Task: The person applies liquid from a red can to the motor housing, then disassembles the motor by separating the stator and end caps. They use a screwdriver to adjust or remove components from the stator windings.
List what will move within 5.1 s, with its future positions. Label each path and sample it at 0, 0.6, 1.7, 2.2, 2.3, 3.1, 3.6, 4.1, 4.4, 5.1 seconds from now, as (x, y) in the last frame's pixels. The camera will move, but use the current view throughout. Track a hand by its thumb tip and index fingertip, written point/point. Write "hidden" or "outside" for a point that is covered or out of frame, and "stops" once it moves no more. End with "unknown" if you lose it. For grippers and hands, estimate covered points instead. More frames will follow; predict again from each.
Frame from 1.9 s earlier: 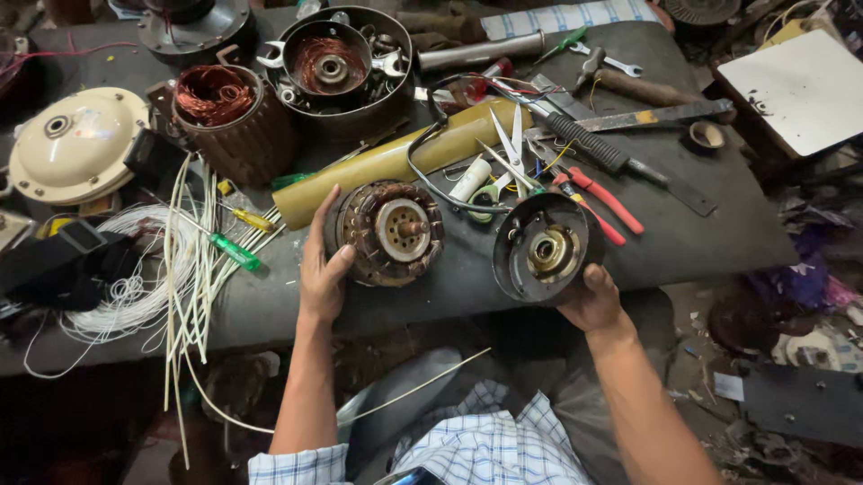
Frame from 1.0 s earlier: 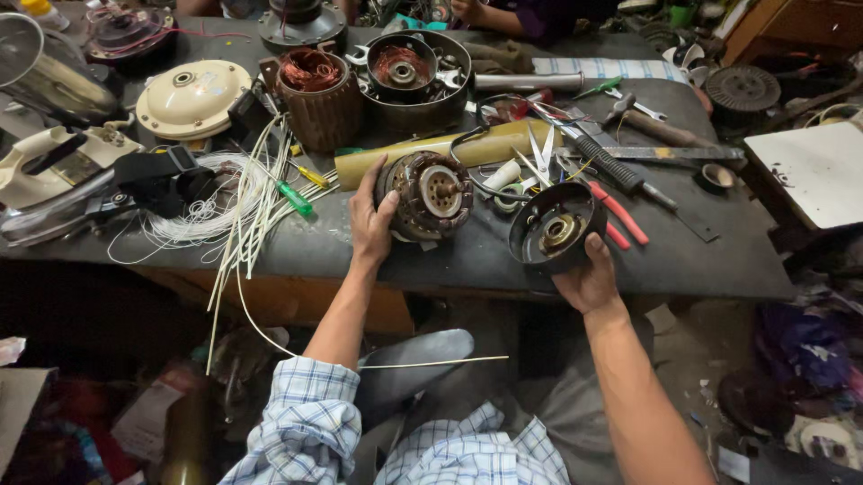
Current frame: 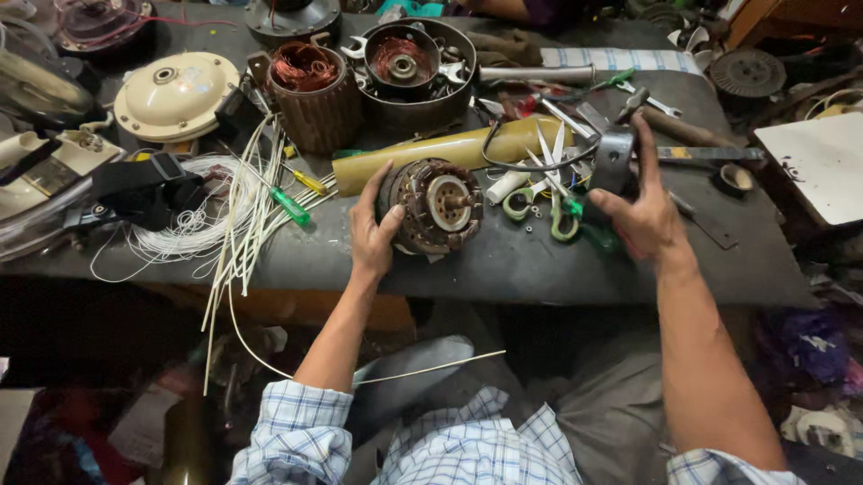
black motor end cap with brass bushing: (615, 164) (563, 156) (575, 164) stops
ring-shaped stator with dark windings: (438, 206) (436, 205) (436, 219) (442, 232) (444, 244) (457, 248) (465, 250) (474, 251) (472, 249) (486, 248)
dark grey motor end cap: (395, 197) (396, 193) (424, 181) (432, 194) (434, 208) (442, 220) (444, 227) (443, 231) (444, 228) (434, 223)
rotor with steel shaft: (450, 203) (447, 208) (442, 233) (447, 250) (449, 266) (468, 273) hidden hidden hidden (451, 240)
left hand: (403, 209)/(391, 163) (396, 211)/(392, 159) (428, 244)/(377, 167) (433, 265)/(374, 174) (436, 274)/(379, 179) (431, 245)/(397, 170) (442, 247)/(406, 168) (443, 250)/(430, 176) (441, 248)/(423, 175) (421, 236)/(424, 187)
right hand: (590, 202)/(639, 112) (533, 186)/(560, 122) (451, 251)/(460, 174) (456, 279)/(469, 187) (453, 301)/(472, 197) (473, 295)/(487, 198) (454, 302)/(494, 204) (455, 305)/(483, 203) (449, 297)/(487, 204) (476, 296)/(501, 202)

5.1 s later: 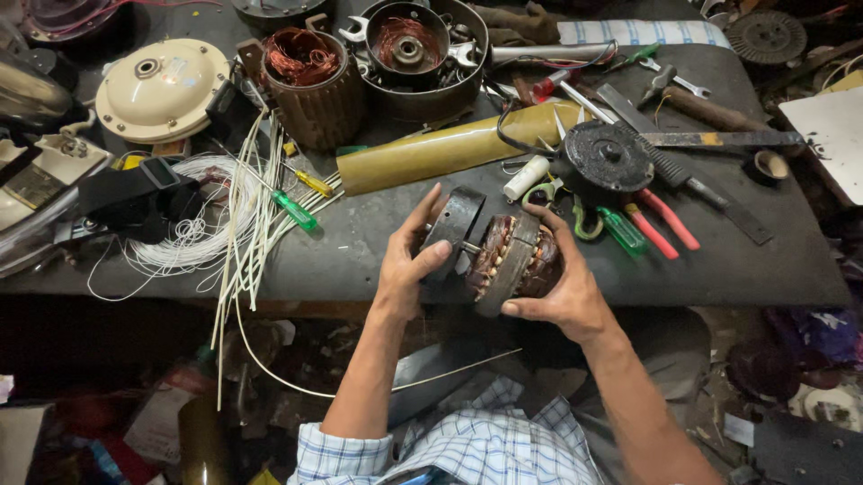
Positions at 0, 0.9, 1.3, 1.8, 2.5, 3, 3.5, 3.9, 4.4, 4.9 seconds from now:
ring-shaped stator with dark windings: (514, 261) (541, 237) (510, 220) (451, 195) (465, 200) stops
dark grey motor end cap: (453, 232) (348, 189) (346, 192) (335, 199) (315, 222) (341, 240) (347, 240) (352, 238) (346, 245) (347, 247)
rotor with steel shaft: (473, 251) (398, 221) (396, 219) (390, 220) (367, 242) (370, 247) (368, 247) (372, 243) (371, 249) (375, 251)
left hand: (442, 251)/(439, 189) (344, 188)/(341, 141) (340, 196)/(345, 151) (325, 218)/(334, 157) (277, 230)/(308, 185) (298, 268)/(337, 214) (317, 267)/(340, 211) (327, 260)/(357, 228) (321, 276)/(348, 212) (323, 276)/(353, 209)
right hand: (504, 315)/(527, 207) (534, 288)/(562, 186) (497, 254)/(535, 166) (429, 205)/(463, 146) (362, 280)/(368, 201) (350, 260)/(380, 217) (341, 281)/(371, 207) (346, 297)/(366, 206) (360, 298)/(364, 210) (360, 300)/(370, 211)

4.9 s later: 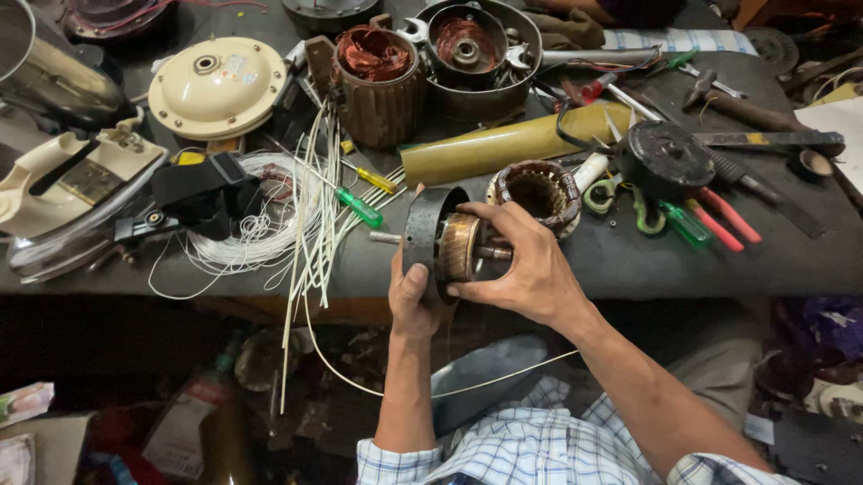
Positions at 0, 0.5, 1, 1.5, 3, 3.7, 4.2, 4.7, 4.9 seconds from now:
ring-shaped stator with dark windings: (535, 197) (535, 197) (535, 197) (535, 197) (535, 197) (535, 197) (541, 215) (545, 223) (547, 229)
dark grey motor end cap: (430, 242) (421, 238) (430, 242) (391, 225) (434, 179) stops
rotor with steel shaft: (460, 247) (450, 244) (452, 244) (422, 231) (452, 203) stops
left hand: (415, 270)/(429, 207) (393, 258)/(429, 227) (395, 257)/(431, 227) (378, 242)/(388, 207) (472, 169)/(421, 137) (569, 241)/(542, 191) (553, 245)/(523, 182) (564, 260)/(533, 186) (567, 261)/(537, 184)
right hand: (452, 293)/(462, 206) (452, 288)/(461, 202) (470, 281)/(440, 215) (558, 294)/(563, 277) (650, 224)/(684, 164) (661, 213)/(697, 173) (665, 210)/(697, 178) (660, 212)/(700, 173) (649, 212)/(700, 157)

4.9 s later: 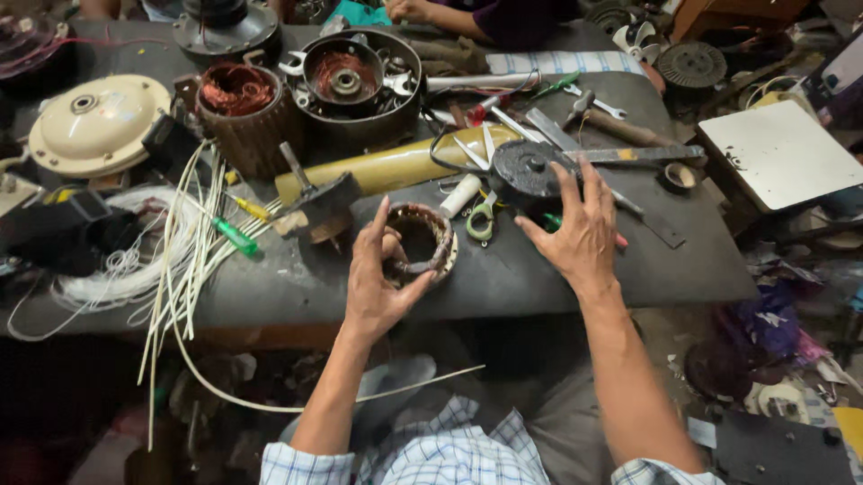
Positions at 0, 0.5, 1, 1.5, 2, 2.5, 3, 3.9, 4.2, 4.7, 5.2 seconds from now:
black motor end cap with brass bushing: (529, 172) (564, 136) (611, 142) (600, 153) (607, 154) (602, 164) (616, 151) (597, 153) (592, 161) (599, 153) (599, 153)
ring-shaped stator with dark windings: (417, 242) (413, 235) (434, 248) stops
black sleeved cable: (433, 154) (433, 154) (433, 154) (442, 150) (436, 141) (442, 141) (467, 141) (494, 126) (487, 118) (477, 123) (469, 130)
left hand: (431, 275)/(380, 200) (426, 265)/(390, 194) (465, 205)/(457, 140) (545, 153)/(559, 132) (553, 141)/(555, 139) (543, 171)/(554, 164) (560, 180)/(567, 184) (548, 174)/(574, 189) (559, 154)/(575, 162) (565, 149)/(560, 169) (567, 161)/(562, 179)
right hand: (520, 221)/(557, 165) (571, 151)/(598, 129) (654, 154)/(633, 157) (646, 171)/(634, 161) (656, 169)/(637, 164) (657, 162)/(649, 156) (653, 120)/(634, 129) (612, 126)/(597, 127) (616, 125)/(601, 135) (612, 110)/(611, 116) (573, 166)/(576, 172)

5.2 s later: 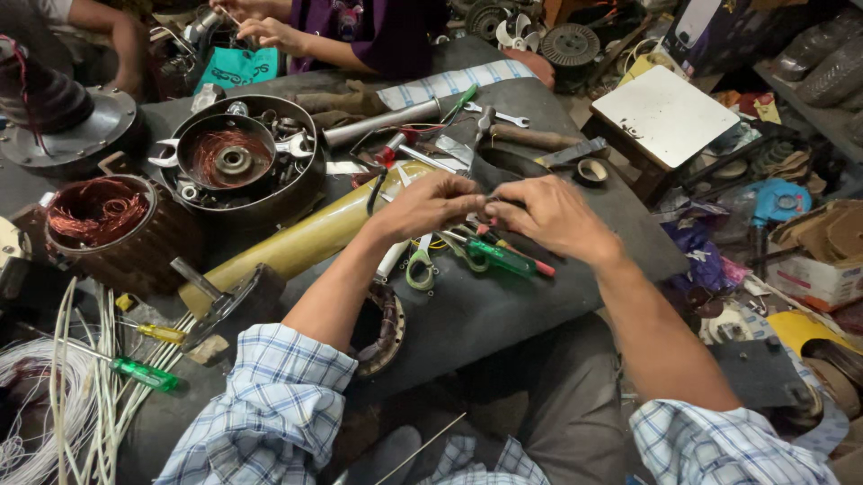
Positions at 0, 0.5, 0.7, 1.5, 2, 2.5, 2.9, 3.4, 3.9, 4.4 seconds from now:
ring-shaped stator with dark windings: (375, 327) (375, 327) (375, 327) (375, 327) (375, 327) (375, 327) (375, 327) (375, 327) (342, 327) (335, 337)
green-handled screwdriver: (500, 256) (500, 256) (500, 256) (491, 251) (501, 223) stops
black sleeved cable: (374, 197) (369, 196) (364, 192) (369, 187) (372, 187) (364, 163) (385, 203) (315, 263) stops
left hand: (483, 204)/(484, 220) (489, 233)/(493, 238) (483, 245)/(482, 241) (458, 180)/(465, 198) (449, 169)/(466, 183) (447, 163)/(460, 169) (430, 163)/(439, 161) (384, 305)/(355, 254) (376, 363)/(342, 299) (363, 374)/(321, 313)
right hand: (490, 210)/(495, 212) (505, 235)/(516, 226) (510, 249)/(510, 245) (499, 271)/(502, 242) (467, 264)/(460, 252) (437, 276)/(445, 248) (444, 289)/(446, 265) (442, 297)/(439, 284) (438, 300)/(433, 287) (437, 300)/(432, 287)

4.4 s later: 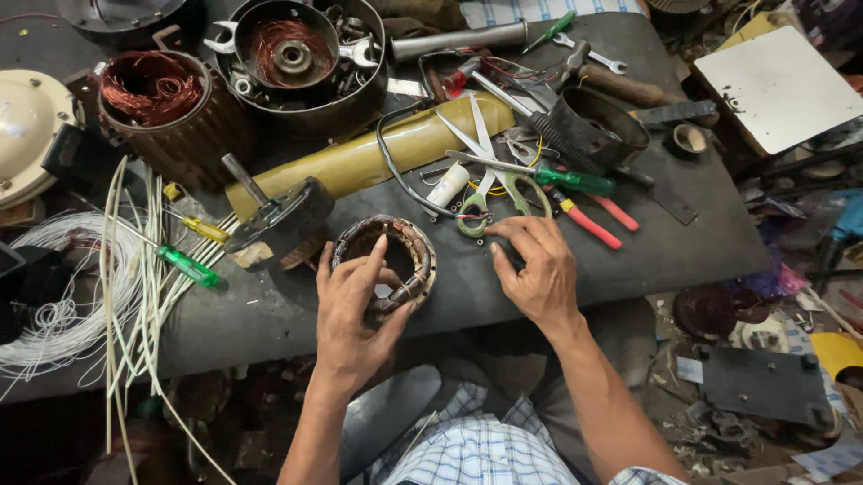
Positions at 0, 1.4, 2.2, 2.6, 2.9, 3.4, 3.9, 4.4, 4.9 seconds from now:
red-handled pliers: (587, 212) (587, 212) (587, 212) (587, 212) (587, 212) (587, 212) (575, 211) (592, 230) (626, 285)
green-handled scissors: (492, 171) (492, 171) (492, 171) (492, 171) (490, 179) (504, 193) stops
left hand: (410, 307)/(382, 236) (409, 310)/(380, 238) (412, 306)/(382, 239) (420, 294)/(388, 234) (422, 296)/(393, 238) stops
right hand: (496, 247)/(494, 232) (425, 288)/(419, 266) (525, 248)/(522, 218) (475, 226)/(493, 185) (503, 217)/(498, 184) (540, 218)/(545, 191) (578, 233)/(582, 200) (597, 267)/(613, 237) (648, 334)/(631, 311)

